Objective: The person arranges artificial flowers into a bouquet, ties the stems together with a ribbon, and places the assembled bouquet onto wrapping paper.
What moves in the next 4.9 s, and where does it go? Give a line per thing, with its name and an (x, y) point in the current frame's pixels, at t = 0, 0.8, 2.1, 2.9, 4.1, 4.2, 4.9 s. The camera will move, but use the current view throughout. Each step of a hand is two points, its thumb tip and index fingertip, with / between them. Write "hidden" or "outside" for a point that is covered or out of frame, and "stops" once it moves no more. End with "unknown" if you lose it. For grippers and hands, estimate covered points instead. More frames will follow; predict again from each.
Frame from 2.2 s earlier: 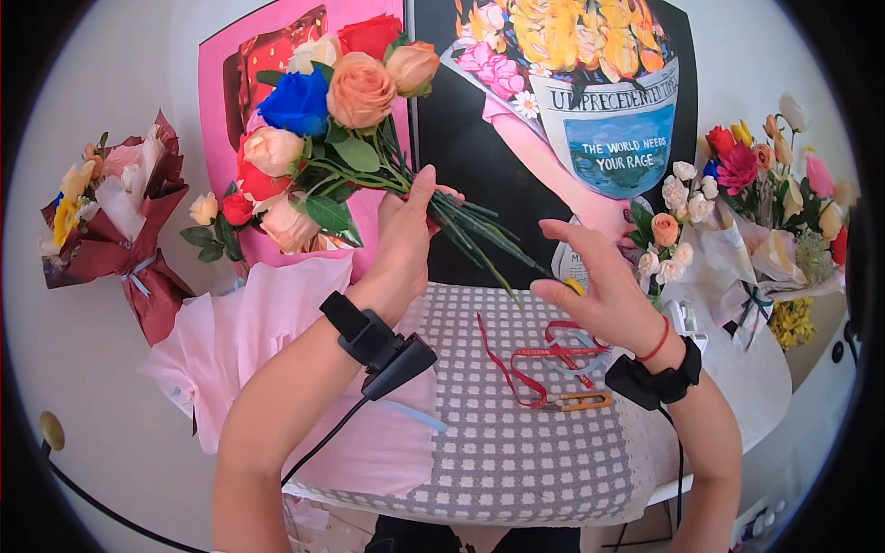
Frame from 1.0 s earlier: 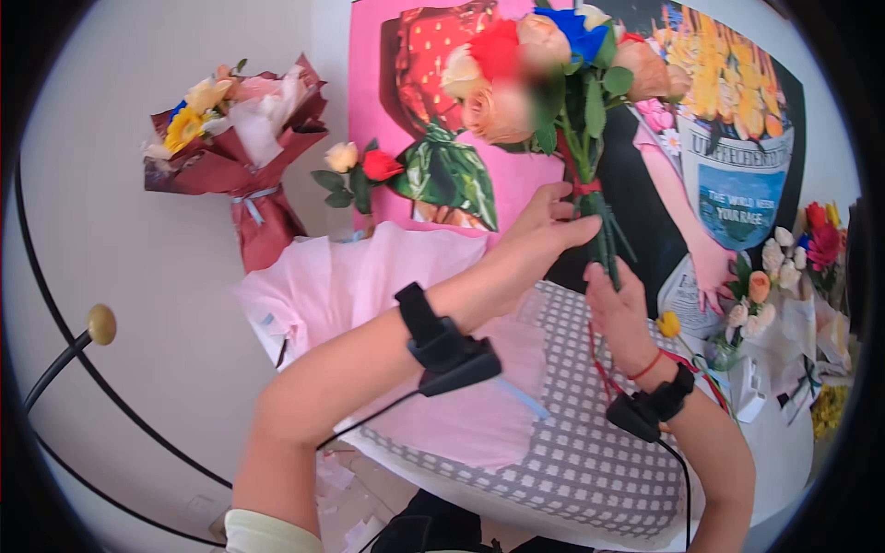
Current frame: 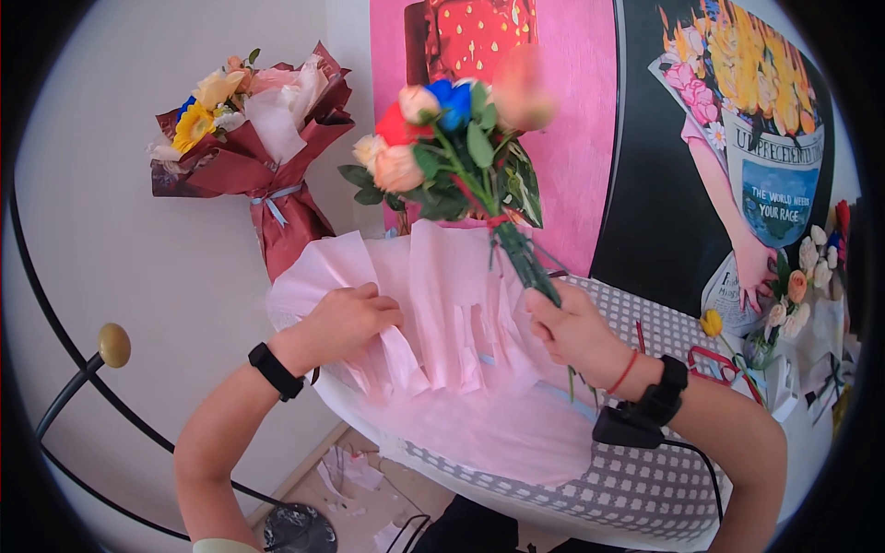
multicolored artificial rose bouquet: (467, 166) (413, 239) (418, 238) (472, 178) (665, 174) (634, 148) (635, 131)
pale pink wrapping paper sheet: (415, 304) (456, 313) (435, 314) (412, 268) (509, 86) (715, 186) (705, 176)
left hand: (370, 334)/(391, 324) (420, 341)/(463, 307) (427, 332)/(457, 253) (419, 350)/(423, 322) (741, 233)/(720, 209) (709, 222)/(690, 217) (708, 224)/(689, 220)
right hand: (529, 294)/(531, 313) (450, 349)/(478, 360) (445, 314)/(466, 291) (517, 289)/(506, 272) (649, 288)/(692, 220) (662, 291)/(718, 215) (704, 285)/(741, 233)

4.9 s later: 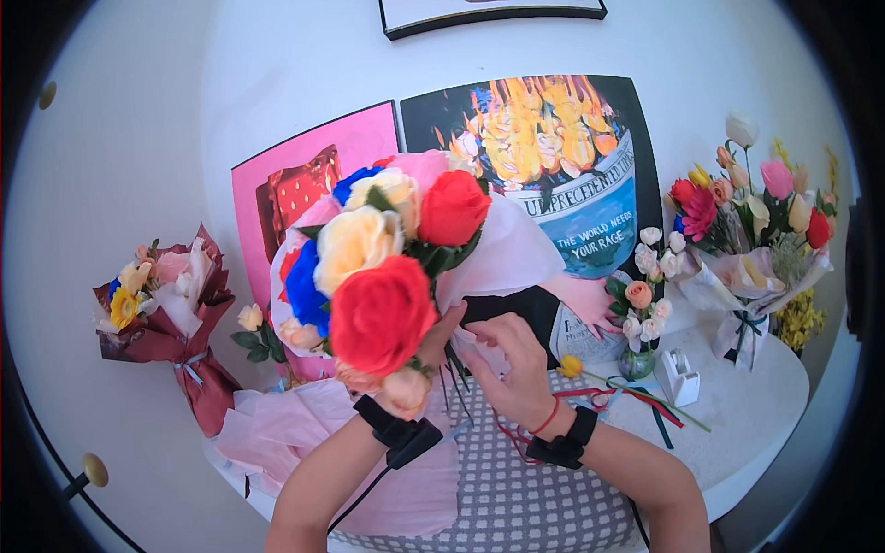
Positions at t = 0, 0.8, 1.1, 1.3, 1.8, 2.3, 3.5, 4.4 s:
multicolored artificial rose bouquet: (380, 276) (425, 348) (430, 346) (431, 345) (439, 342) (455, 337) (536, 272) (522, 259)
pale pink wrapping paper sheet: (491, 263) (315, 281) (302, 288) (315, 279) (295, 287) (327, 274) (349, 306) (377, 320)
left hand: (461, 315)/(453, 316) (439, 360)/(438, 354) (434, 357)/(434, 351) (428, 358)/(430, 353) (422, 342)/(426, 340) (415, 315)/(421, 315) (412, 334)/(419, 332) (457, 376)/(458, 366)
right hand: (459, 364)/(475, 315) (451, 381)/(459, 362) (442, 386)/(450, 368) (452, 388)/(459, 364) (448, 377)/(455, 347) (472, 376)/(478, 353) (495, 344)/(493, 329) (491, 310)/(473, 334)

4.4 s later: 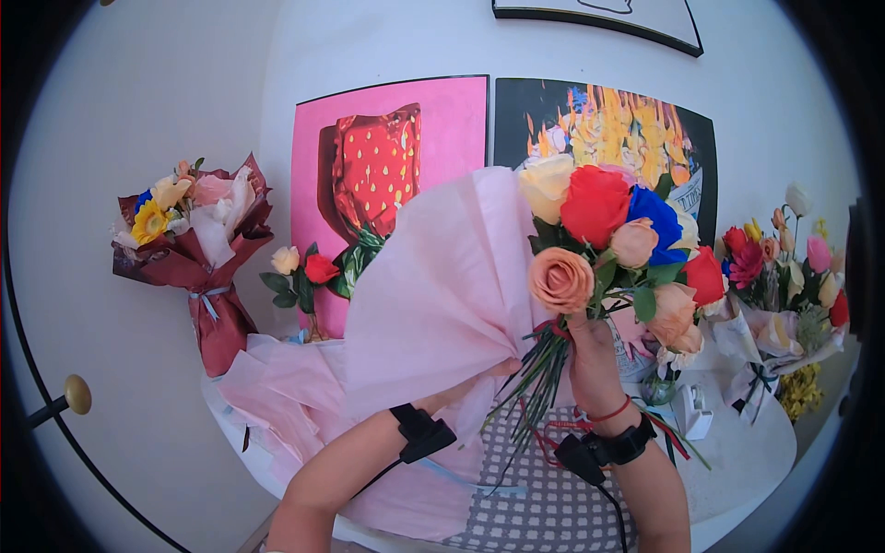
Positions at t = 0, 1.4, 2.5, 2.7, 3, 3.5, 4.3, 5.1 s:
multicolored artificial rose bouquet: (608, 263) (581, 273) (603, 262) (591, 266) (554, 256) (525, 243) (562, 269) (527, 282)
pale pink wrapping paper sheet: (449, 290) (434, 261) (472, 252) (473, 251) (440, 211) (572, 342) (442, 245) (396, 222)
left hand: (515, 364)/(513, 354) (518, 349)/(524, 331) (551, 348)/(557, 332) (551, 359)/(556, 330) (531, 349)/(536, 327) (515, 333)/(528, 325) (546, 349)/(550, 323) (540, 320)/(535, 301)
right hand: (579, 305)/(549, 325) (549, 336)/(551, 309) (572, 314)/(566, 321) (557, 326)/(557, 318) (571, 318)/(583, 303) (585, 310)/(579, 292) (568, 336)/(568, 319) (601, 324)/(595, 291)

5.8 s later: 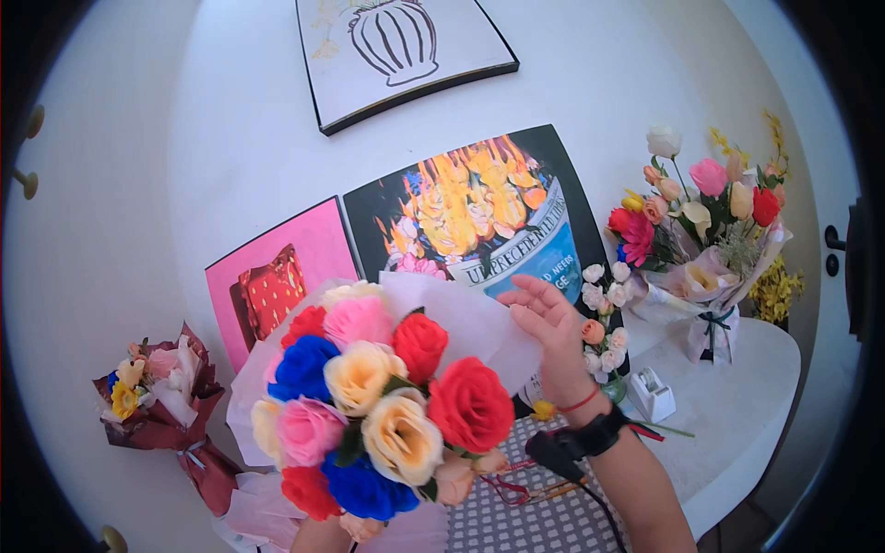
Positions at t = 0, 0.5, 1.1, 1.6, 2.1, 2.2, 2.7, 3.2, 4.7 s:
multicolored artificial rose bouquet: (376, 408) (440, 448) (439, 464) (432, 446) (428, 416) (424, 408) (400, 374) (383, 339) (416, 375)
pale pink wrapping paper sheet: (463, 318) (356, 373) (383, 379) (371, 352) (374, 313) (363, 306) (467, 293) (474, 312) (310, 379)
left hand: (439, 360)/(435, 343) (445, 356)/(442, 338) (476, 359)/(474, 340) (497, 363)/(496, 343) (468, 370)/(468, 350) (464, 372)/(464, 352) (444, 380)/(444, 359) (413, 382)/(408, 367) (425, 380)/(430, 379)
right hand: (513, 312)/(511, 289) (502, 335)/(507, 302) (504, 349)/(490, 323) (509, 334)/(505, 333) (513, 326)/(497, 312) (519, 312)/(504, 290) (500, 340)/(494, 326) (527, 302)/(527, 301) (459, 409)/(441, 389)

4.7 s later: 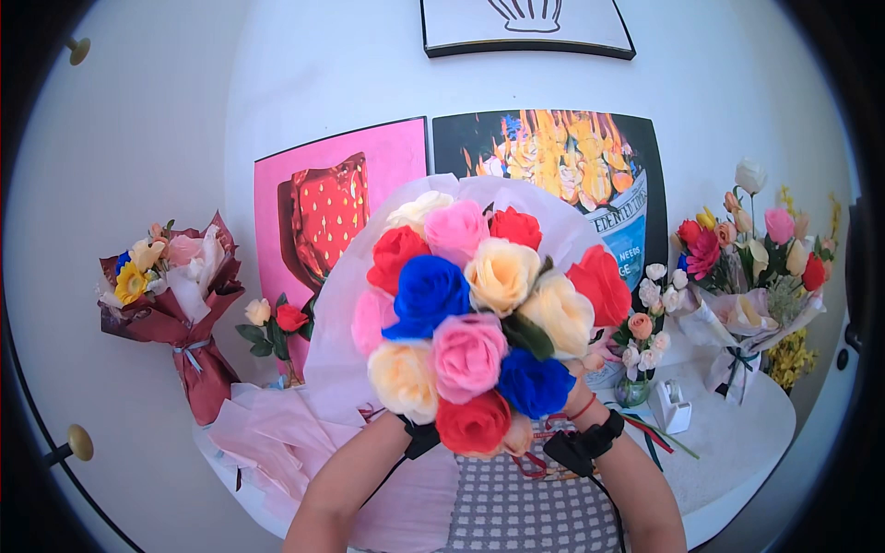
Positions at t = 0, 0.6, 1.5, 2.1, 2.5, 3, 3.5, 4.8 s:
multicolored artificial rose bouquet: (481, 318) (388, 304) (358, 390) (370, 387) (370, 393) (367, 401) (366, 403) (361, 392)
pale pink wrapping paper sheet: (353, 297) (363, 380) (357, 436) (392, 437) stops
peach rose stem with bud: hidden hidden hidden (356, 391) (349, 400) (349, 406) (344, 400) (261, 306)
peach rose stem with bud and leaves: hidden hidden hidden (376, 361) (368, 366) (358, 370) (359, 372) (377, 365)
left hand: (485, 326)/(488, 326) (447, 329)/(454, 338) (406, 447)/(413, 457) (354, 403)/(363, 388) (339, 414)/(357, 396) (355, 423)/(358, 415) (345, 408)/(349, 406) (251, 295)/(252, 296)
right hand: (522, 364)/(509, 338) (469, 403)/(480, 353) (437, 439)/(447, 425) (445, 442)/(441, 409) (473, 458)/(466, 427) (455, 445)/(467, 441) (474, 440)/(472, 437) (479, 437)/(477, 438)

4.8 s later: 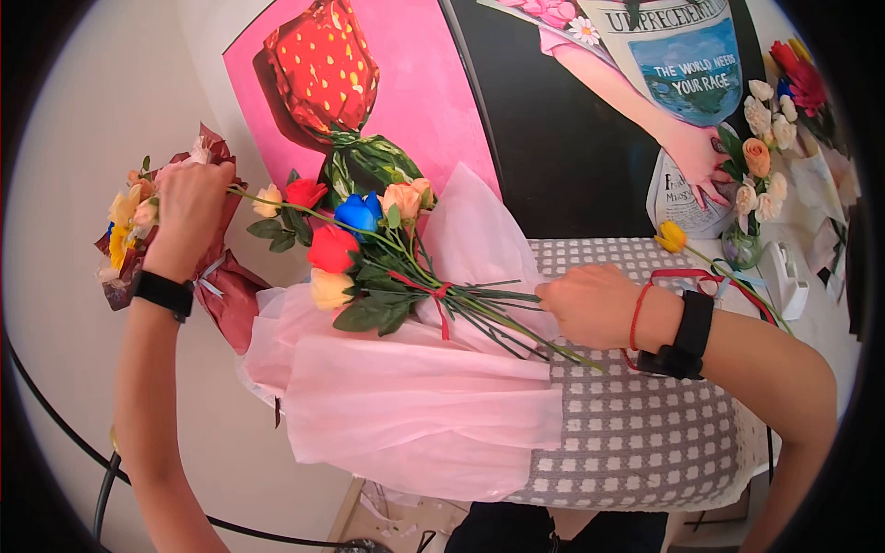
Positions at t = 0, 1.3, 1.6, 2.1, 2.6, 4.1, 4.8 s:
multicolored artificial rose bouquet: (390, 265) (403, 275) (396, 283) (395, 273) (399, 264) (378, 271) (362, 252)
peach rose stem with bud: (228, 191) (539, 255) stops
peach rose stem with bud and leaves: (407, 221) (411, 227) (399, 228) (379, 205) (299, 167) (546, 250) (546, 250)
left hand: (216, 184)/(219, 185) (410, 257)/(414, 255) (403, 279)/(402, 271) (389, 245)/(383, 244) (306, 182)/(309, 184) (434, 322)/(437, 338) (430, 297)/(433, 311)
right hand: (567, 314)/(564, 313) (549, 313)/(547, 303) (551, 319)/(550, 315) (552, 318)/(552, 315) (551, 315)/(551, 316) (503, 300)/(515, 323) (501, 297)/(489, 289)

